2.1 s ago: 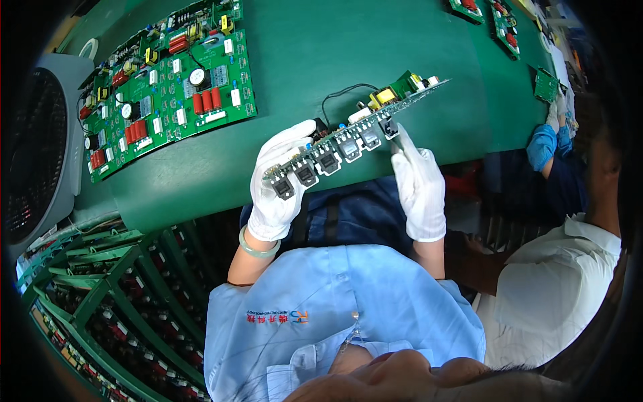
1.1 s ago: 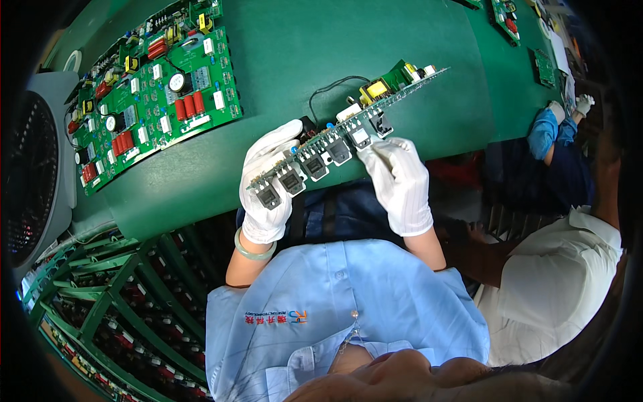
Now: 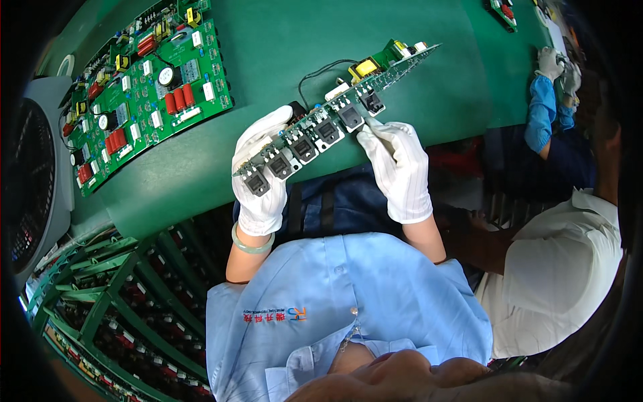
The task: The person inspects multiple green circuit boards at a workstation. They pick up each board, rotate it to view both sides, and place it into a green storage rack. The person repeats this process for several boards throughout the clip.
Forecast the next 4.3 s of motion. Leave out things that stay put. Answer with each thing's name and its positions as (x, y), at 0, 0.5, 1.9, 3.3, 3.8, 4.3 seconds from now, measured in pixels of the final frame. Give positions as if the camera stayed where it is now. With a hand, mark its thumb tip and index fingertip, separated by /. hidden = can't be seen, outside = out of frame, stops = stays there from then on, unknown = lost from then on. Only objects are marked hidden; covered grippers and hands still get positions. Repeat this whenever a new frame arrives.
green circuit board: (334, 111) (335, 114) (342, 115) (334, 111) (285, 63) (282, 71)
small flat metal tool with pale wrapped handle: (381, 138) (370, 144) hidden hidden (316, 213) (449, 136)
left hand: (282, 152)/(278, 122) (282, 153)/(281, 126) (291, 162)/(293, 132) (268, 163)/(279, 124) (207, 156)/(198, 123) (210, 148)/(205, 116)
right hand: (367, 140)/(376, 132) (363, 146)/(368, 138) (451, 106)/(469, 92) (429, 113)/(426, 106) (288, 191)/(269, 171) (473, 109)/(466, 92)

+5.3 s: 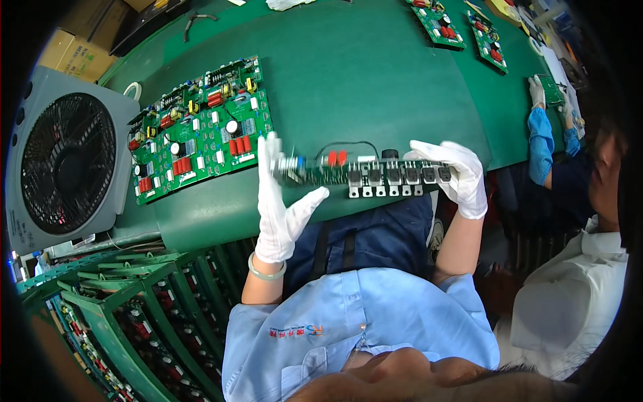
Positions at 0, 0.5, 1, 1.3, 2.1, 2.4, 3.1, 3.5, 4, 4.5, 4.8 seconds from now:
green circuit board: (362, 173) (340, 160) (340, 161) (331, 162) (330, 170) (330, 165) (330, 170) (328, 170) (330, 170) (329, 192) (328, 189)
small flat metal tool with pale wrapped handle: hidden hidden (367, 216) (380, 213) (401, 211) (444, 184) (420, 171) (415, 170) (418, 164) (427, 186) (426, 183)
left hand: (326, 185)/(275, 140) (295, 179)/(281, 143) (300, 178)/(282, 140) (290, 179)/(272, 142) (283, 183)/(265, 148) (287, 182)/(263, 146) (286, 184)/(267, 150) (285, 182)/(269, 150) (285, 183)/(268, 148) (251, 186)/(264, 173) (234, 184)/(256, 173)
right hand: (432, 176)/(418, 145) (386, 215)/(377, 192) (353, 212)/(336, 185) (368, 204)/(353, 178) (389, 210)/(373, 177) (452, 155)/(436, 139) (406, 169)/(403, 158) (401, 172)/(401, 160) (403, 160)/(402, 147) (401, 188)/(394, 168) (407, 180)/(393, 167)

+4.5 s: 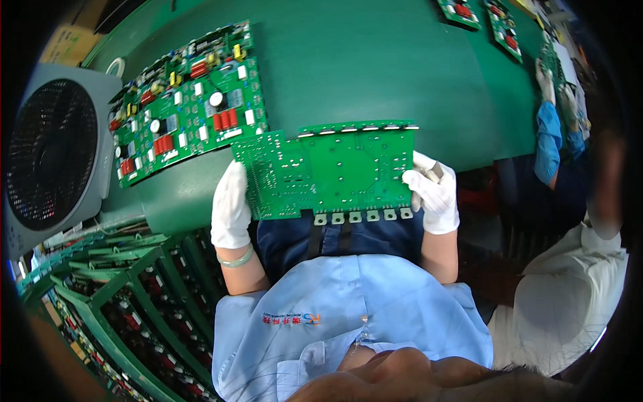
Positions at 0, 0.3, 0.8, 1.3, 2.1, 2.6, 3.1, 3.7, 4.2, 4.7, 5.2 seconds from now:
green circuit board: (327, 173) (325, 170) (332, 162) (339, 154) (341, 156) (344, 157) (344, 157) (337, 157) stops
small flat metal tool with pale wrapped handle: (434, 173) (434, 170) (439, 150) (445, 144) (447, 146) (448, 147) (446, 147) (441, 148) (440, 149) (442, 147) (445, 147)
left hand: (239, 165)/(254, 150) (220, 163)/(246, 149) (239, 158)/(263, 136) (249, 157)/(264, 131) (248, 152)/(267, 132) (250, 158)/(268, 133) (246, 153)/(266, 133) (244, 153)/(263, 137) (245, 155)/(263, 136) (247, 158)/(268, 133) (252, 161)/(267, 134)
right hand: (407, 173)/(399, 150) (413, 165)/(398, 148) (420, 143)/(408, 129) (425, 139)/(414, 125) (427, 139)/(416, 128) (428, 141)/(416, 131) (428, 141)/(416, 131) (421, 145)/(410, 128) (416, 146)/(408, 128) (417, 144)/(409, 127) (421, 144)/(414, 124)

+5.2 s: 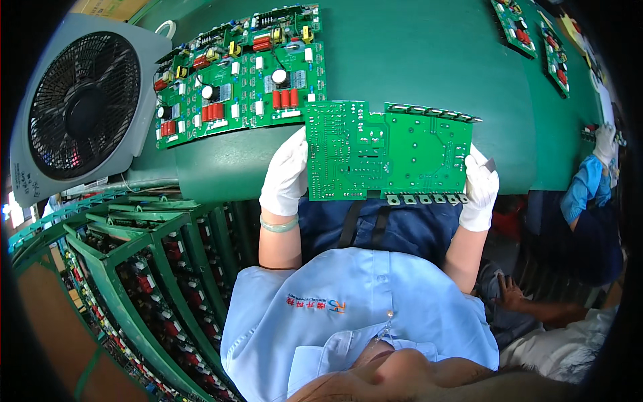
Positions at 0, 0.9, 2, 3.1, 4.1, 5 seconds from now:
green circuit board: (390, 153) (390, 155) (400, 157) (389, 165) (497, 122) (410, 89)
small flat metal tool with pale wrapped handle: (488, 167) (489, 167) (491, 175) hidden (565, 182) (473, 147)
left hand: (307, 145)/(322, 120) (306, 152)/(326, 123) (312, 155)/(335, 122) (298, 139)/(316, 120) (323, 141)/(345, 118) (428, 187)/(454, 152)
right hand: (467, 159)/(463, 138) (469, 158)/(464, 140) (471, 163)/(470, 147) (458, 184)/(459, 163) (541, 164)/(550, 143) (470, 141)/(474, 128)

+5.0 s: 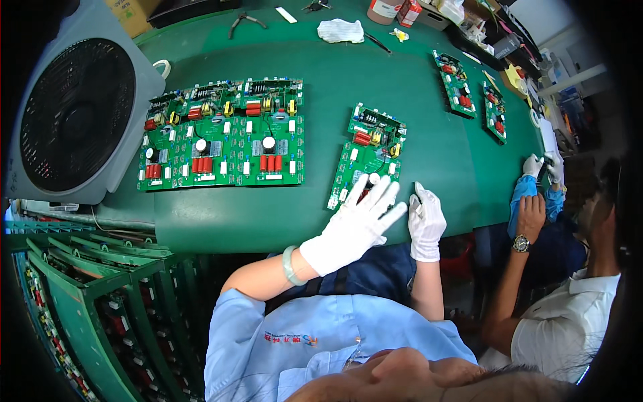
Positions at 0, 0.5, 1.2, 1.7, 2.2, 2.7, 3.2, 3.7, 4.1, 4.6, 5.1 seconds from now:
green circuit board: (368, 159) (342, 131) (330, 134) (328, 134) (342, 179) hidden (112, 382) (125, 393) outside outside outside
green circuit board: (271, 132) (271, 132) (271, 132) (266, 130) (189, 139) hidden outside outside stops
green circuit board: (208, 136) (208, 136) (208, 136) (208, 136) (208, 136) (208, 136) (208, 136) (208, 136) (208, 136) (206, 136) (229, 128)
green circuit board: (157, 145) (157, 145) (157, 145) (157, 145) (157, 145) (157, 145) (157, 145) (157, 145) (157, 145) (157, 145) (174, 152)
small flat metal tool with pale wrapped handle: (420, 202) (416, 200) (398, 159) hidden hidden hidden hidden hidden hidden hidden hidden
left hand: (384, 238)/(404, 207) (370, 193)/(378, 165) (282, 140)/(255, 115) (287, 126)/(279, 128) (254, 181)/(249, 186) unknown
right hand: (417, 197)/(420, 186) (413, 196)/(418, 185) (391, 160)/(392, 141) (329, 135)/(325, 114) (376, 170)/(350, 143) unknown

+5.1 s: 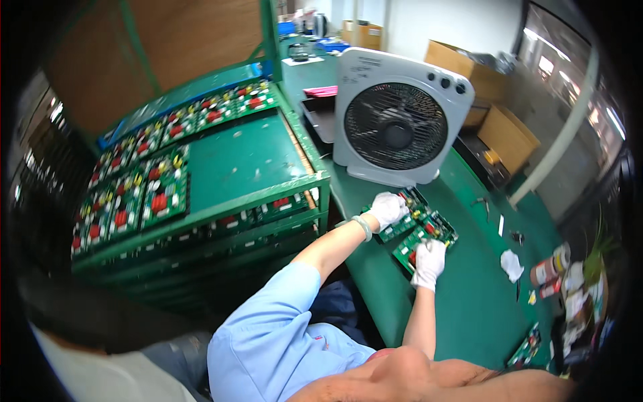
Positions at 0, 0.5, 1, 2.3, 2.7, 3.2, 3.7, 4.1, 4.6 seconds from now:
green circuit board: (426, 243) (443, 260) (318, 139) (269, 146) stops
green circuit board: (396, 213) (384, 204) (220, 155) (220, 163) (211, 165) stops
hinged wooden rack shelf with green frame: (146, 50) (146, 50) (146, 50) (146, 50) (146, 50) (146, 50) (146, 50) outside outside
left hand: (407, 211)/(400, 211) (362, 181)/(365, 188) (229, 131)/(222, 141) (232, 155)/(222, 155) (144, 171)/(144, 161) (118, 151)/(116, 143) outside outside outside
right hand: (422, 243)/(425, 243) (455, 257)/(455, 257) (335, 120)/(335, 118) (274, 132)/(286, 131) (367, 195)/(368, 182) (395, 268)/(395, 257) (363, 224)/(364, 225) (338, 201)/(341, 203) (355, 229)/(357, 228)

